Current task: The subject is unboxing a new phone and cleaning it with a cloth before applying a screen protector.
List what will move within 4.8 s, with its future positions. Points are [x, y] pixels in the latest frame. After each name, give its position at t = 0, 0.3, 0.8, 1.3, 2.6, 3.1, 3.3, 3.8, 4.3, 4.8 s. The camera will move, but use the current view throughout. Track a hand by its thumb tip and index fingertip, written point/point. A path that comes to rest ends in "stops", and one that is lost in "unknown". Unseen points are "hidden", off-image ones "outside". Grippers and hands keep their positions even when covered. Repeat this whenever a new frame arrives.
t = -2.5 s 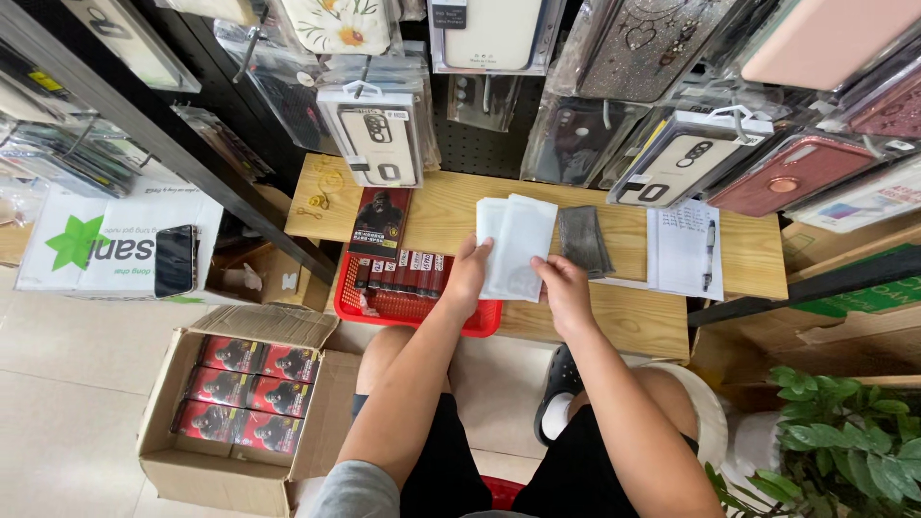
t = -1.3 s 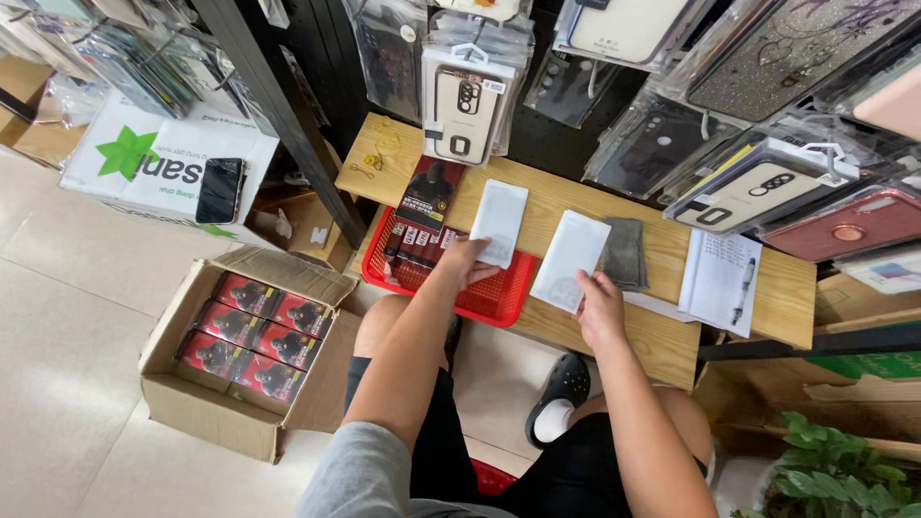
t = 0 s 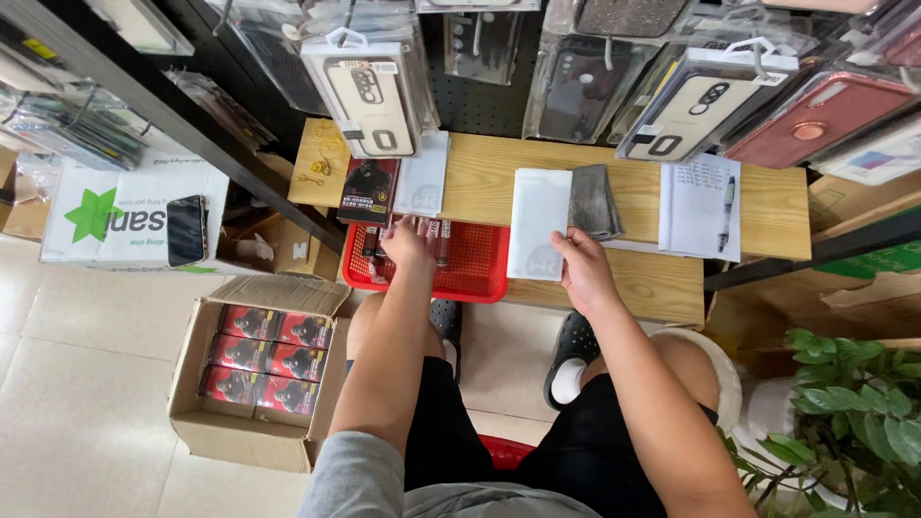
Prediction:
white paper sleeve: [540, 224] [538, 223] [508, 261] [494, 252] [543, 334] [542, 334] [543, 336] [550, 342] [527, 329] [520, 301]
black glass screen protector: hidden hidden hidden hidden [581, 270] [588, 267] [591, 266] [618, 261] [534, 302] [520, 287]
left hand: [409, 216]/[397, 223] [391, 220]/[371, 229] [472, 215]/[517, 211] [476, 211]/[525, 228] [539, 280]/[593, 309] [535, 305]/[596, 310] [539, 310]/[600, 318] [558, 301]/[605, 317] [520, 254]/[575, 280] [503, 246]/[547, 260]
right hand: [554, 236]/[553, 238] [556, 238]/[555, 239] [525, 272]/[520, 278] [499, 289]/[501, 292] [611, 285]/[570, 236] [627, 273]/[593, 225] [632, 266]/[600, 222] [685, 233]/[659, 203] [582, 252]/[552, 231] [550, 280]/[551, 232]

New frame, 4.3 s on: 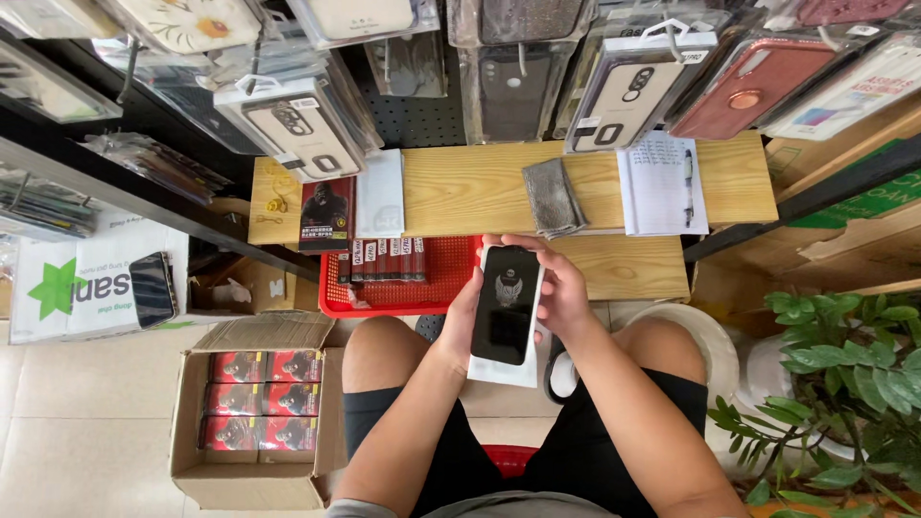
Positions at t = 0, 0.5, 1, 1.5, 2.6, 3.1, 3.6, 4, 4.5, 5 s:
white paper sleeve: [502, 334] [490, 307] [482, 300] [447, 280] [495, 302] [445, 277] [473, 297] [479, 305] [454, 284] [489, 309]
black glass screen protector: [505, 305] [488, 293] [480, 290] [448, 273] [497, 292] [448, 269] [476, 284] [487, 297] [454, 274] [497, 298]
left hand: [483, 260]/[543, 277] [464, 254]/[510, 262] [465, 256]/[491, 253] [423, 238]/[460, 238] [473, 263]/[511, 261] [414, 244]/[442, 211] [439, 241]/[494, 238] [461, 254]/[509, 253] [416, 232]/[465, 217] [470, 265]/[513, 270]
right hand: [545, 247]/[512, 230] [516, 281]/[510, 233] [504, 278]/[494, 234] [468, 353]/[441, 303] [517, 274]/[510, 224] [465, 368]/[436, 323] [482, 340]/[454, 300] [510, 296]/[491, 250] [461, 358]/[435, 315] [499, 299]/[481, 254]

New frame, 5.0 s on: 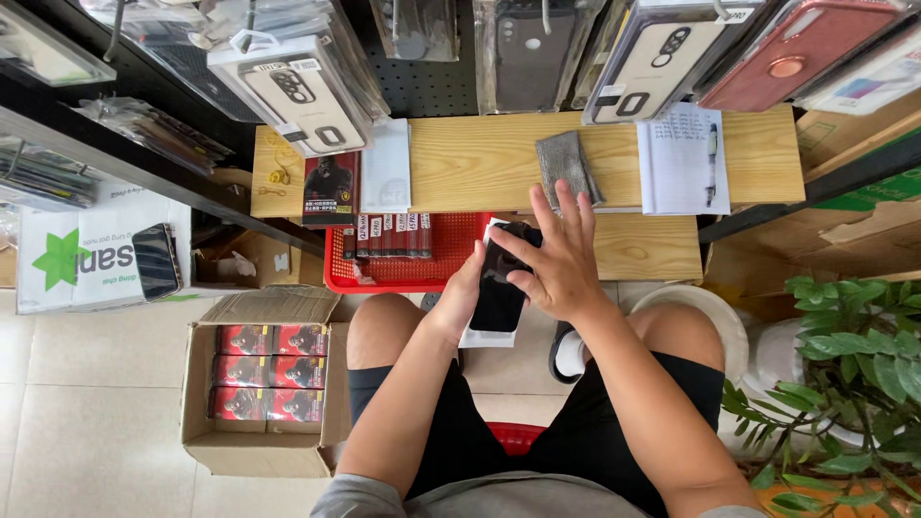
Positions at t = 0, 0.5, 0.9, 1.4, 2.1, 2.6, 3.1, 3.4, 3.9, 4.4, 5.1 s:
white paper sleeve: [495, 289] [492, 291] [489, 282] [482, 275] [448, 252] [425, 238] [431, 239] [432, 239] [443, 245] [456, 250] [457, 249]
black glass screen protector: [504, 278] [498, 274] [494, 270] [482, 263] [446, 242] [421, 229] [429, 230] [431, 227] [448, 229] [443, 225] [447, 220]
left hand: [476, 243]/[521, 250] [472, 235]/[511, 245] [467, 237]/[515, 244] [451, 225]/[497, 237] [410, 212]/[461, 213] [378, 204]/[430, 192] [383, 205]/[401, 174] [385, 207]/[397, 180] [407, 209]/[410, 185] [401, 207]/[418, 186] [403, 203]/[425, 186]
right hand: [506, 280]/[488, 233] [490, 284]/[480, 230] [513, 256]/[510, 206] [508, 271]/[503, 214] [484, 310]/[466, 251] [479, 332]/[457, 274] [490, 316]/[467, 260] [490, 314]/[470, 256] [485, 328]/[461, 271] [491, 305]/[474, 249] [491, 302]/[478, 247]

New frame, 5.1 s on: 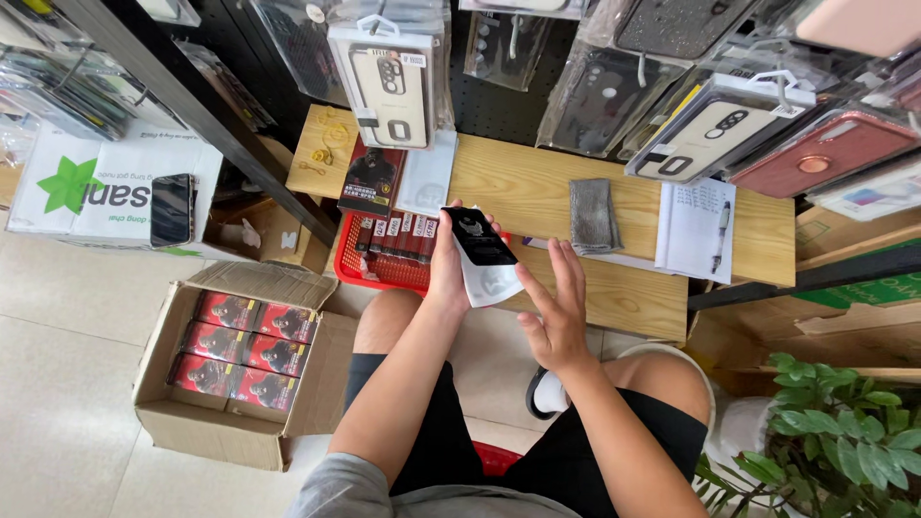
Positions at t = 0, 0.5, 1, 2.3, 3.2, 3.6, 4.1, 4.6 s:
white paper sleeve: [482, 265] [477, 265] [513, 295] [498, 278] [519, 309] [516, 283] [499, 278] [477, 261]
black glass screen protector: [479, 236] [486, 246] [530, 289] [507, 273] [530, 299] [532, 282] [561, 271] [582, 262]
left hand: [444, 211]/[464, 201] [460, 216]/[464, 197] [511, 252]/[530, 229] [480, 227]/[537, 232] [522, 259]/[551, 259] [520, 259]/[524, 227] [492, 244]/[499, 231] [470, 230]/[478, 223]
right hand: [520, 318]/[516, 264] [506, 345]/[491, 289] [539, 316]/[518, 269] [496, 356]/[478, 304] [532, 305]/[529, 252] [524, 291]/[552, 236] [583, 264]/[558, 231] [616, 261]/[572, 239]

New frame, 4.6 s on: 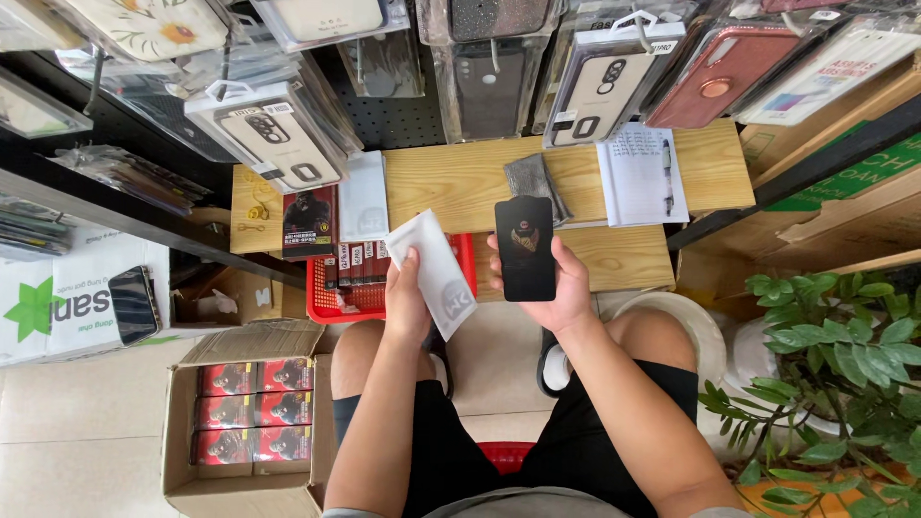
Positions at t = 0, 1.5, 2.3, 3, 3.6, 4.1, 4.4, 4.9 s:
white paper sleeve: [430, 273] [446, 280] [456, 284] [453, 295] [455, 286] [450, 291] [409, 256] [420, 266]
black glass screen protector: [525, 249] [525, 254] [467, 278] [449, 297] [455, 291] [467, 306] [423, 260] [433, 269]
gray cleaning cloth: [535, 186] [535, 186] [535, 186] [539, 194] [548, 218] [462, 256] [435, 298] [474, 286]
left hand: [412, 247]/[422, 236] [436, 253]/[442, 243] [436, 250]/[474, 233] [405, 255]/[466, 247] [418, 254]/[468, 227] [448, 252]/[473, 243] [384, 240]/[439, 222] [391, 243]/[438, 217]
right hand: [557, 238]/[510, 228] [556, 244]/[511, 234] [477, 298]/[493, 247] [539, 206]/[559, 181] [550, 218]/[553, 198] [461, 279]/[453, 255] [435, 319]/[415, 306] [483, 276]/[484, 273]

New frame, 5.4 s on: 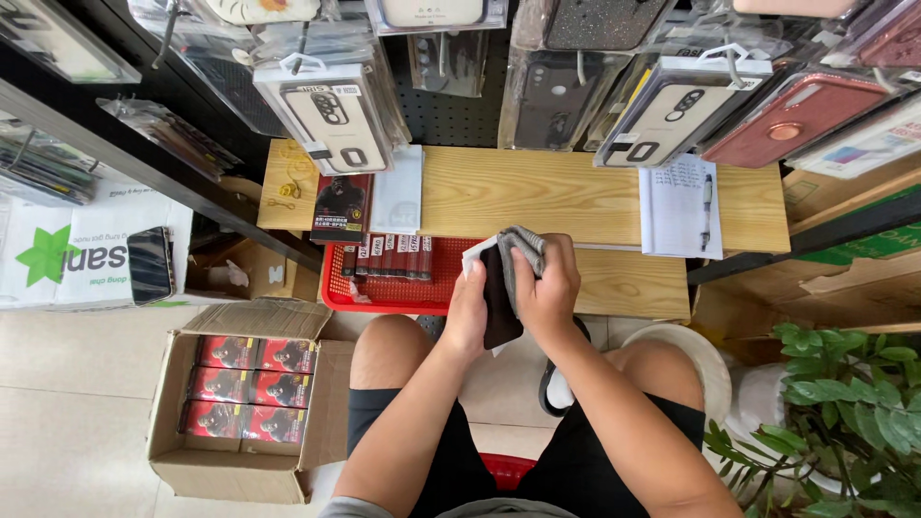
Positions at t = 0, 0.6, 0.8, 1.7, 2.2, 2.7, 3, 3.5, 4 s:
white paper sleeve: [486, 288] [475, 273] [485, 281] [445, 248] [483, 282] [407, 241] [430, 256] [467, 282] [414, 249]
black glass screen protector: [499, 295] [488, 282] [497, 290] [458, 261] [497, 299] [424, 249] [440, 261] [478, 279] [435, 247]
gray cleaning cloth: [521, 260] [514, 274] [527, 265] [467, 320] [513, 248] [445, 309] [519, 279] [480, 257] [462, 302]
left hand: [481, 254]/[505, 239] [462, 246]/[488, 232] [482, 256]/[492, 243] [430, 229]/[477, 221] [486, 249]/[496, 240] [388, 218]/[427, 197] [402, 226]/[440, 202] [455, 249]/[469, 221] [401, 230]/[431, 204]
right hand: [518, 246]/[531, 253] [507, 266]/[517, 273] [523, 253]/[534, 261] [471, 311]/[459, 305] [503, 259]/[501, 243] [450, 335]/[428, 324] [532, 270]/[524, 262] [472, 285]/[461, 265] [463, 330]/[447, 324]

